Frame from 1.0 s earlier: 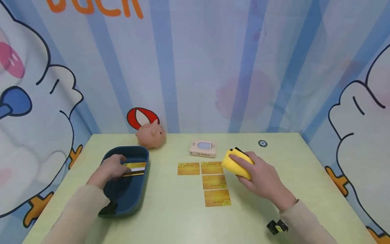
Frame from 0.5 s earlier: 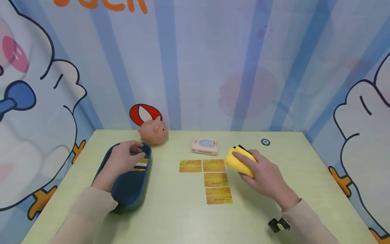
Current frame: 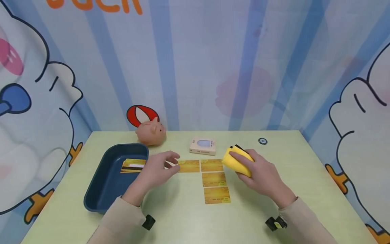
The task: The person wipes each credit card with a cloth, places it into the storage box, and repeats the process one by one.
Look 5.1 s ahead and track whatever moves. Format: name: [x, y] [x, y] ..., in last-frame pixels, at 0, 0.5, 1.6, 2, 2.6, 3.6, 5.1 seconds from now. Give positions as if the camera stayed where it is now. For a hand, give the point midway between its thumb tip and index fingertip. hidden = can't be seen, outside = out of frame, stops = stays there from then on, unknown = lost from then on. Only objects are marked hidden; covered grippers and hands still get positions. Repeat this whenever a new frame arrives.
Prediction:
yellow cleaning cloth: [237, 161] [238, 162] [235, 163] [232, 162] [229, 163] [221, 163] [202, 166]
left hand: [180, 159] [185, 160] [182, 160] [181, 163] [182, 162] [188, 161] [199, 162]
right hand: [230, 160] [231, 161] [228, 162] [226, 162] [223, 162] [216, 163] [196, 167]

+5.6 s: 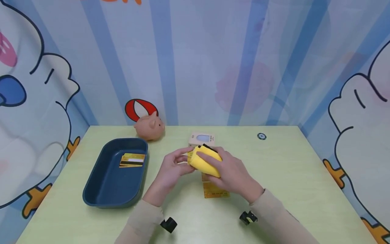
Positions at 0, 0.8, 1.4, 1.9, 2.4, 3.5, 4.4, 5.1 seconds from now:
yellow cleaning cloth: [205, 160] [217, 159] [225, 155] [227, 154] [227, 155] [222, 156] [202, 160] [200, 161]
gold credit card: [192, 158] [196, 158] [198, 159] [198, 161] [199, 163] [199, 159] hidden hidden
right hand: [201, 161] [213, 159] [219, 155] [221, 154] [221, 154] [217, 156] [198, 162] [193, 162]

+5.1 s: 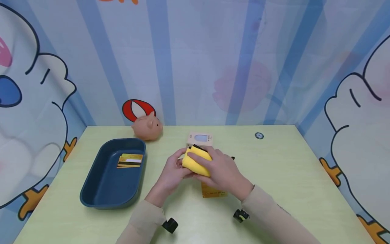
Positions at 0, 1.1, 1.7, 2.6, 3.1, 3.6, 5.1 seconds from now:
yellow cleaning cloth: [197, 161] [207, 158] [218, 153] [229, 157] [232, 159] stops
gold credit card: hidden [188, 157] [179, 153] [133, 153] [121, 167] [127, 175] hidden
left hand: [193, 154] [183, 151] [174, 148] [130, 147] [122, 160] [126, 165] [162, 158]
right hand: [191, 162] [202, 159] [211, 154] [221, 157] [224, 159] stops

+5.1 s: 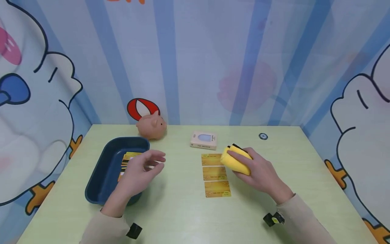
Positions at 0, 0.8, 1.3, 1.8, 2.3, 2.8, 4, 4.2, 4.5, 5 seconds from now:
yellow cleaning cloth: [236, 159] [236, 160] [235, 161] [234, 161] [234, 161] [233, 162] [228, 159] [224, 158] [214, 161] [206, 165]
gold credit card: [218, 189] [218, 189] [218, 189] [217, 192] [216, 193] [216, 192] [210, 179] [207, 175] [207, 176] hidden
left hand: [166, 157] [203, 176] [209, 183] [208, 186] [208, 187] [209, 188] [203, 172] [200, 167] [201, 164] [201, 160]
right hand: [228, 159] [228, 160] [227, 160] [227, 161] [226, 161] [225, 161] [220, 159] [215, 159] [208, 161] [201, 166]

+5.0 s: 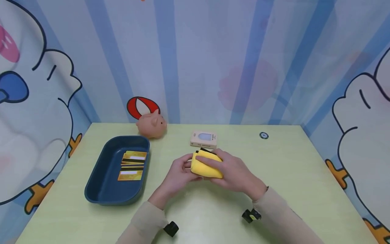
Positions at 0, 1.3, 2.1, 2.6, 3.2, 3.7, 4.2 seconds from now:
yellow cleaning cloth: [207, 164] [212, 160] [226, 159] [227, 158] [226, 159] [223, 158] [218, 157]
gold credit card: hidden [194, 160] [198, 162] [200, 165] [201, 166] [203, 158] [199, 160]
left hand: [202, 160] [193, 152] [191, 155] [194, 160] [195, 161] [197, 158] [195, 155]
right hand: [201, 166] [205, 162] [219, 159] [220, 157] [217, 159] [216, 158] [211, 157]

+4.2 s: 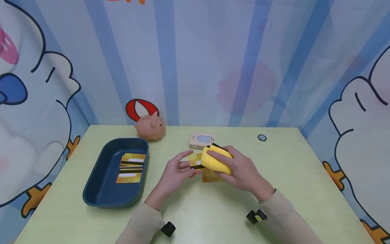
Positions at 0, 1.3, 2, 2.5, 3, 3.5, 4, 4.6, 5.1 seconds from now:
yellow cleaning cloth: [217, 159] [203, 162] [211, 159] [216, 162] [226, 162] stops
gold credit card: [197, 162] hidden [192, 158] [190, 162] [143, 151] [125, 170] [130, 175] stops
left hand: [194, 157] [193, 155] [188, 150] [183, 151] [139, 144] [123, 159] [128, 164] [127, 165] [141, 155]
right hand: [209, 159] [197, 164] [205, 160] [210, 161] [219, 161] stops

